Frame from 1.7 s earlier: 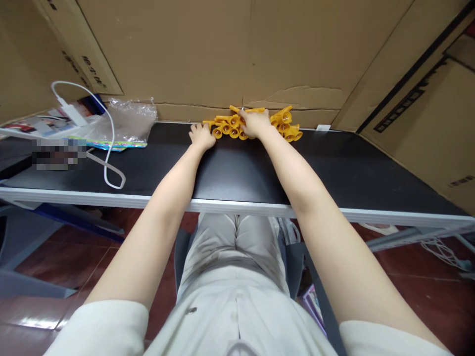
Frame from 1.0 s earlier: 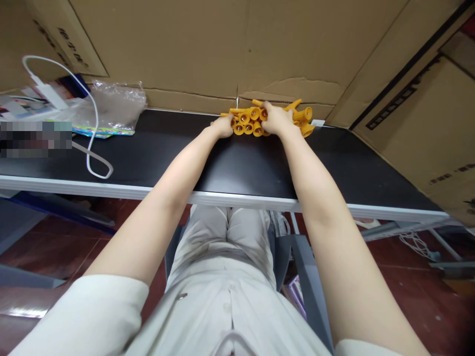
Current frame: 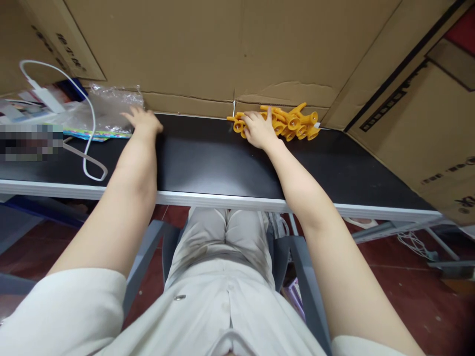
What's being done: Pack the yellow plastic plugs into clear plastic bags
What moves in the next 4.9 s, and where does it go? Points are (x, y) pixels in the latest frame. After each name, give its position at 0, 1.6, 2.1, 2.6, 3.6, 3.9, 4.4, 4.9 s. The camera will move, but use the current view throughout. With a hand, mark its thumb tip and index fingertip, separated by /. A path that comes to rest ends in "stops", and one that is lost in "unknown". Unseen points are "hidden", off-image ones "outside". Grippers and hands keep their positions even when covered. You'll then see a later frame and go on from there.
clear plastic bag with colorful header: (111, 111) (199, 125) (188, 124) (180, 123) (174, 124) (184, 124) (190, 131) (203, 122)
yellow plastic plug: hidden (229, 126) (230, 125) (226, 114) (217, 133) (217, 130) (208, 135) (209, 126)
left hand: (164, 127)/(148, 112) (184, 134)/(189, 132) (199, 135)/(192, 130) (185, 138)/(192, 129) (195, 133)/(196, 131) (206, 128)/(208, 128) (197, 118)/(190, 111) (171, 119)/(173, 111)
right hand: (246, 128)/(237, 120) (237, 132)/(234, 121) (238, 130)/(236, 125) (229, 122)/(229, 113) (226, 140)/(223, 130) (221, 136)/(219, 124) (217, 144)/(215, 136) (215, 136)/(216, 131)

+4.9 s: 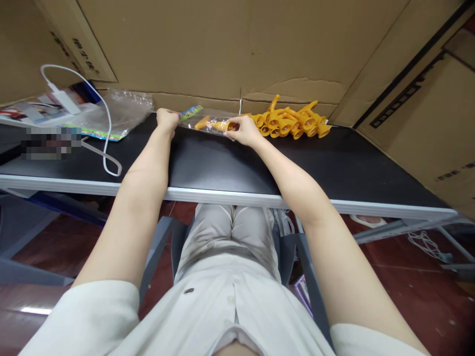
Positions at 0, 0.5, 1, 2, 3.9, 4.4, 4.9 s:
clear plastic bag with colorful header: (211, 121) (229, 111) (224, 124) (223, 136) hidden (200, 127) (211, 131)
yellow plastic plug: (217, 125) (219, 116) (215, 125) (209, 136) hidden (190, 131) (204, 135)
yellow plastic plug: hidden hidden hidden hidden (254, 104) (224, 125) (220, 127)
left hand: (180, 118)/(181, 111) (194, 117)/(194, 108) (199, 124)/(198, 117) (197, 133)/(206, 129) unknown
right hand: (223, 134)/(223, 130) (227, 127)/(227, 123) (220, 134)/(227, 129) (221, 143)/(219, 135) (251, 104)/(255, 99) (230, 127)/(228, 118) (224, 133)/(228, 125)

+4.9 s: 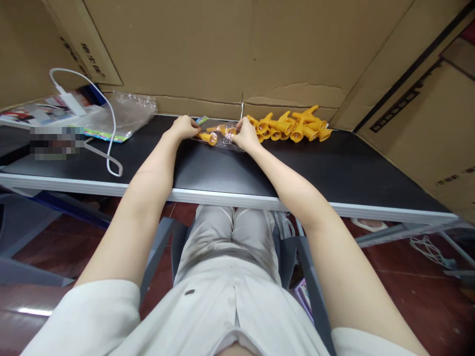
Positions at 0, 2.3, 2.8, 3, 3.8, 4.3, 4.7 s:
clear plastic bag with colorful header: (213, 133) (214, 133) (214, 133) (214, 133) (206, 130) (204, 134) (203, 134)
yellow plastic plug: (206, 137) (206, 139) (206, 138) (205, 138) (192, 137) stops
yellow plastic plug: (222, 130) (216, 126) (215, 125) (214, 126) (200, 124) stops
left hand: (198, 132)/(198, 129) (198, 133)/(200, 131) (199, 131)/(199, 130) (199, 133)/(197, 130) (189, 129)/(179, 124) (187, 125)/(184, 121) (189, 127)/(188, 127)
right hand: (226, 135)/(230, 128) (228, 140)/(220, 132) (225, 142)/(221, 134) (229, 136)/(222, 132) (249, 127)/(246, 118) (246, 128)/(245, 122) (233, 122)/(237, 116)

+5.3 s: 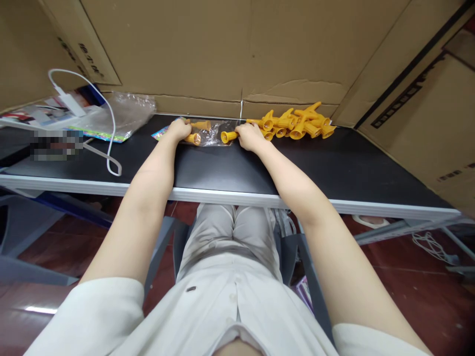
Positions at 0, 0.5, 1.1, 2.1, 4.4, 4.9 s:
clear plastic bag with colorful header: (203, 133) (206, 135) (208, 137) (209, 133) (216, 136) (217, 135)
yellow plastic plug: (191, 138) (193, 141) (195, 142) (198, 140) stops
left hand: (188, 127)/(188, 125) (191, 127)/(196, 124) (196, 127)/(202, 126) (191, 124)/(193, 120) (191, 124)/(195, 124) (188, 127)/(195, 125)
right hand: (242, 136)/(235, 135) (235, 130)/(233, 132) (236, 130)/(233, 132) (234, 131)/(226, 129) unknown

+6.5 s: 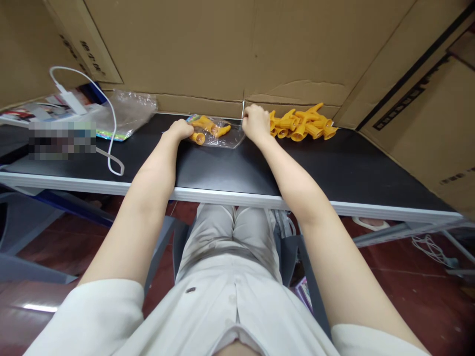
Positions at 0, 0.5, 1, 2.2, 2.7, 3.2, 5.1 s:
yellow plastic plug: (196, 137) (197, 137) (197, 137) (207, 138) (207, 138) (207, 137) hidden
yellow plastic plug: hidden (261, 116) (251, 101) (233, 127) (227, 132) (230, 135) hidden
right hand: (246, 120)/(240, 119) (266, 121)/(267, 113) (243, 106)/(245, 99) (233, 132)/(231, 126) (230, 136)/(229, 138) (240, 131)/(236, 130) (257, 125)/(254, 116)

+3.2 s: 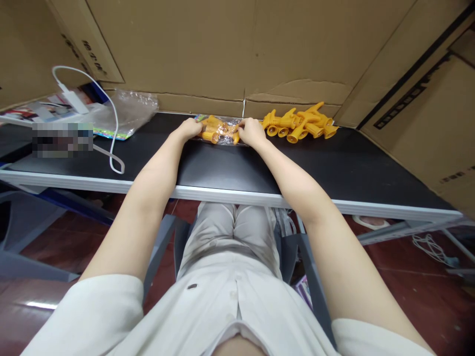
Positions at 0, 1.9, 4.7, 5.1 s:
yellow plastic plug: hidden (256, 124) (230, 134) (230, 136)
right hand: (241, 130)/(237, 129) (258, 124)/(255, 115) (236, 130)/(231, 122) (232, 131)/(232, 124)

